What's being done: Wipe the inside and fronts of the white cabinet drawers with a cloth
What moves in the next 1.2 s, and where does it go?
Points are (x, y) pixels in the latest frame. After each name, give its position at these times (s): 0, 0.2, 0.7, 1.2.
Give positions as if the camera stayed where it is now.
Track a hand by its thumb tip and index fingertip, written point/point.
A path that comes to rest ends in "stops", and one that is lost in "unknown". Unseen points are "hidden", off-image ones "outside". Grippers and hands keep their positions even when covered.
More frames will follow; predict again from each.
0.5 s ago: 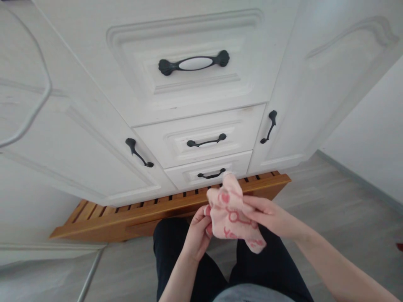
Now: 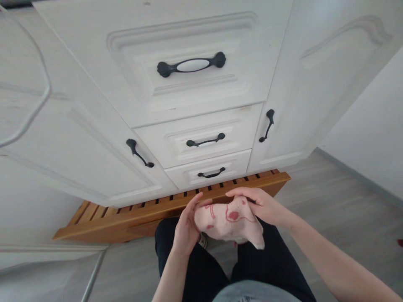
pink patterned cloth: (228, 220) (229, 219) (231, 218) (222, 202)

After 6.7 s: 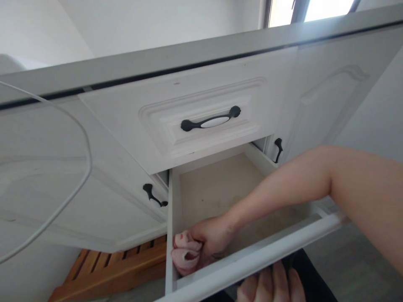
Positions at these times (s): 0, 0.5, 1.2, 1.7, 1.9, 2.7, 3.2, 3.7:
pink patterned cloth: (180, 177) (182, 180) (199, 205) (204, 210) (222, 230) (248, 230) (258, 226) (269, 222)
white drawer with black handle: (231, 238) (232, 238) (237, 237) (238, 237) (242, 236) (236, 239) (238, 233) (236, 232)

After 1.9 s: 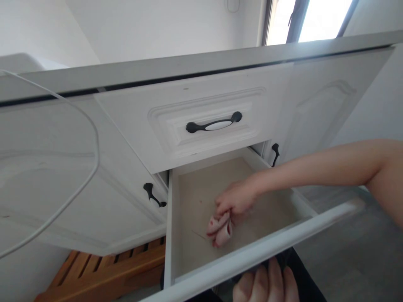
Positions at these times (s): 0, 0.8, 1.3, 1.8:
pink patterned cloth: (220, 229) (245, 230) (255, 226) (265, 222)
left hand: (280, 273)/(285, 272) (286, 267)/(284, 271) (289, 267)/(284, 271) (285, 284)/(288, 273)
right hand: (230, 220)/(225, 221) (260, 226)/(253, 232) unknown

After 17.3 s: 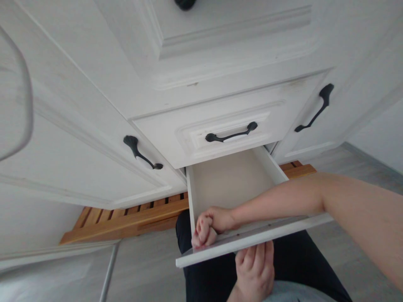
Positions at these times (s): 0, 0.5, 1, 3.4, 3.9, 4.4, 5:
pink patterned cloth: (203, 232) (227, 189) (243, 160) hidden (231, 222) (239, 163) (248, 195)

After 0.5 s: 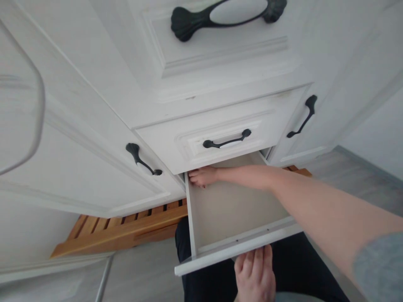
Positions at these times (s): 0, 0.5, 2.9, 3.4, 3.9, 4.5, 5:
pink patterned cloth: (225, 194) (240, 165) hidden (230, 228) (237, 169) (245, 200) (197, 182)

